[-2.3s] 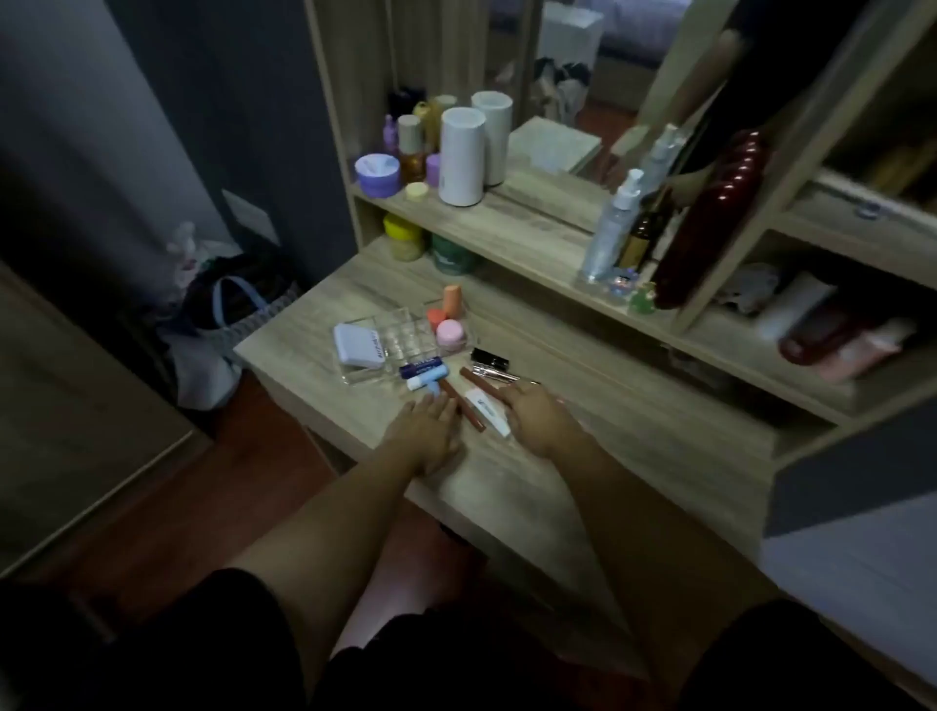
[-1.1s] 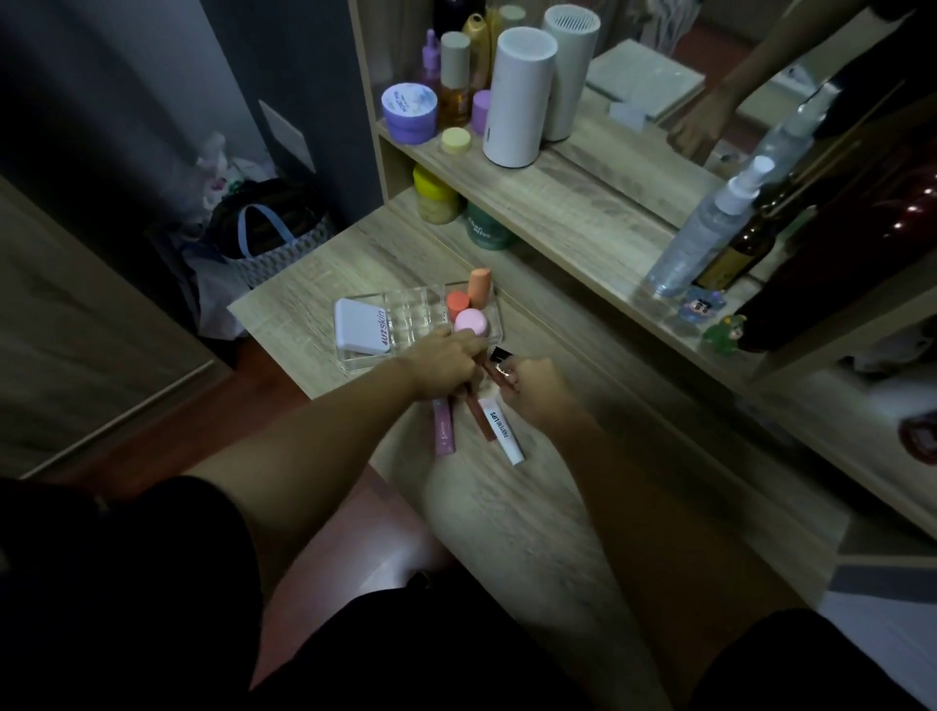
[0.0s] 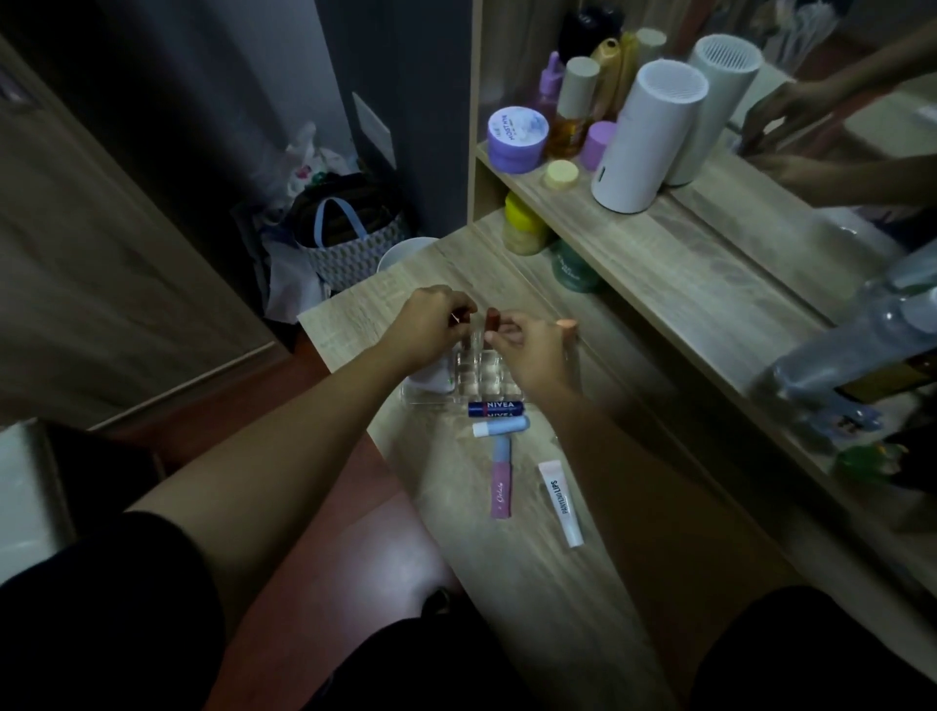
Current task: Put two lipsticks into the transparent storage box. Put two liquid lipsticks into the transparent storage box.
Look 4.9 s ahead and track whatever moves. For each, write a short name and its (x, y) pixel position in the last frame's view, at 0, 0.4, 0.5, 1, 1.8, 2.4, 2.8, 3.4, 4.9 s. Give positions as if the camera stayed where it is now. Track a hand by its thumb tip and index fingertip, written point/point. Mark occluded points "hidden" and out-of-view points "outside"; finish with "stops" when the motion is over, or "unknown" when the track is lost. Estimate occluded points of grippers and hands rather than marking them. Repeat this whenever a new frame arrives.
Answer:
pink liquid lipstick with blue cap: (501, 478) (501, 478) (501, 478) (501, 478) (505, 458) (491, 409) (456, 367) (455, 348) (467, 354)
shiny silver liquid lipstick: (585, 450) (585, 450) (585, 450) (585, 450) (585, 443) (576, 395) (554, 337) (530, 334) (507, 321)
left hand: (468, 324)/(470, 302) (464, 334)/(462, 296) (461, 333)/(457, 289) (500, 402)/(488, 355) (516, 477)/(513, 450) (496, 412)/(491, 392) (454, 352)/(446, 349) (471, 354)/(452, 347) (553, 490)/(555, 470)
right hand: (495, 335)/(499, 318) (494, 343)/(499, 317) (500, 340)/(505, 313) (587, 388)/(584, 364) (605, 467)/(601, 455) (568, 414)/(568, 378) (539, 354)/(541, 343) (521, 349)/(525, 327) (627, 478)/(622, 455)

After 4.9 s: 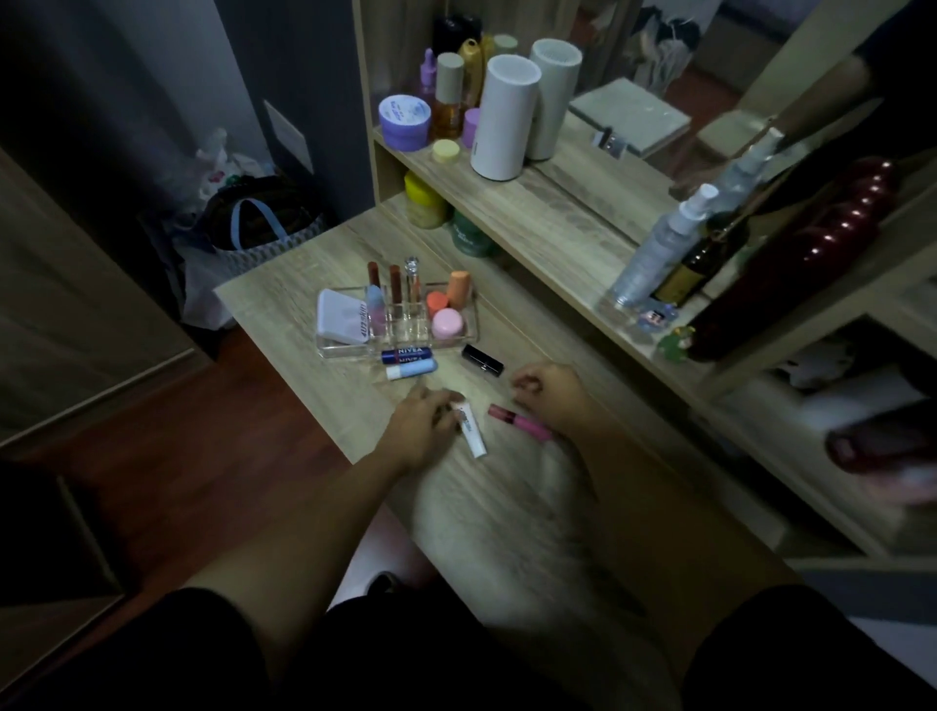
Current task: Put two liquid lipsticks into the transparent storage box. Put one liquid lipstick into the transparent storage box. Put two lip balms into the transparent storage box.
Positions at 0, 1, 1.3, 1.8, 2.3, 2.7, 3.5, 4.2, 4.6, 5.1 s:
white squeeze tube: (470, 428) (432, 442) (416, 386) (397, 290) (400, 300) (396, 309) (396, 300) stops
bright pink lip gloss: (520, 422) (500, 412) (478, 389) (443, 288) (423, 288) (418, 297) stops
dark blue Nivea lip balm: (406, 355) (406, 355) (406, 355) (406, 355) (406, 355) (406, 355) (411, 352) (386, 375) (399, 376) (395, 381)
light blue lip balm: (411, 369) (411, 369) (411, 369) (411, 369) (411, 369) (411, 369) (410, 368) (431, 390) (420, 388) (422, 388)
left hand: (456, 409)/(459, 396) (435, 420)/(432, 428) (410, 355)/(407, 358) (393, 268)/(385, 263) (397, 286)/(392, 278) (396, 287)/(392, 279) (374, 378)/(400, 350) (381, 388)/(376, 372) (407, 385)/(389, 381) (394, 389)/(386, 388)
right hand: (518, 395)/(514, 379) (489, 403)/(495, 388) (482, 362)/(483, 356) (436, 297)/(450, 282) (416, 300)/(425, 284) (414, 309)/(422, 291) (438, 370)/(428, 355) (461, 384)/(445, 380) (438, 372)/(445, 365) (432, 390)/(432, 386)

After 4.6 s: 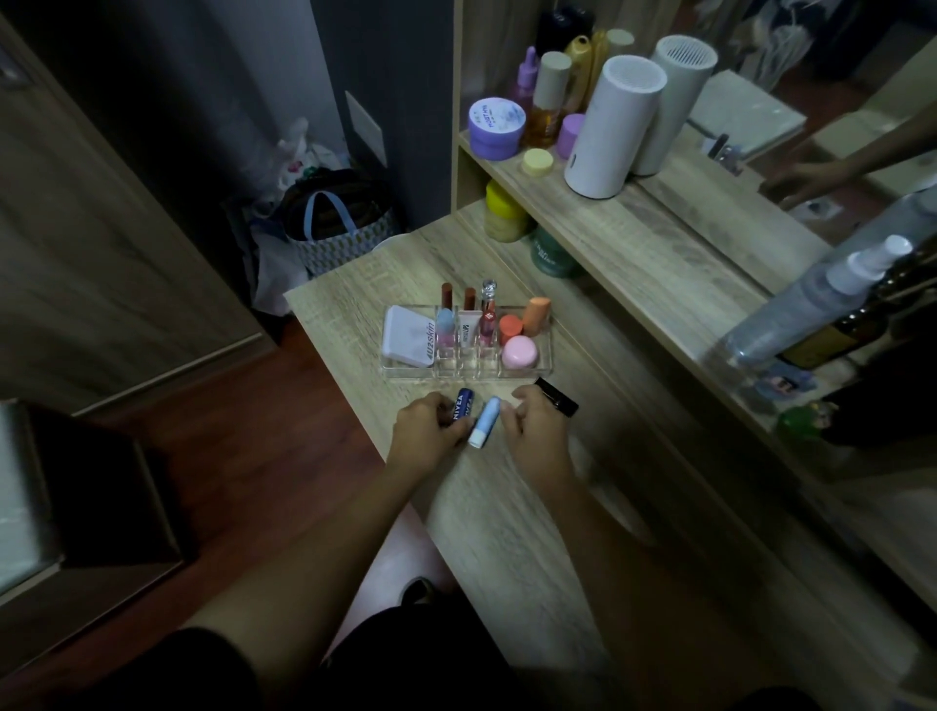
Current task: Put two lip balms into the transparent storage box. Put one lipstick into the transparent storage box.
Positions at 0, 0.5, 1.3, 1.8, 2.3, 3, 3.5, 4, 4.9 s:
dark blue Nivea lip balm: (463, 406) (457, 410) (458, 406) (440, 344) (449, 349) stops
light blue lip balm: (485, 422) (487, 421) (488, 416) (481, 341) (475, 357) (468, 353) stops
black lipstick: (556, 397) (556, 397) (556, 397) (556, 397) (556, 397) (546, 391) (509, 341) (496, 345) (489, 355)
left hand: (471, 418)/(452, 410) (456, 420)/(447, 417) (455, 418)/(453, 412) (447, 359)/(436, 353) (451, 363)/(442, 360) (485, 436)/(483, 402) (476, 461)/(478, 411) (476, 463)/(476, 413) (414, 402)/(383, 381)
right hand: (505, 406)/(513, 398) (496, 425)/(496, 419) (494, 422)/(495, 406) (475, 358)/(485, 333) (481, 371)/(482, 345) (545, 402)/(553, 382) (511, 350)/(517, 324) (502, 355)/(506, 331) (520, 385)/(547, 349)

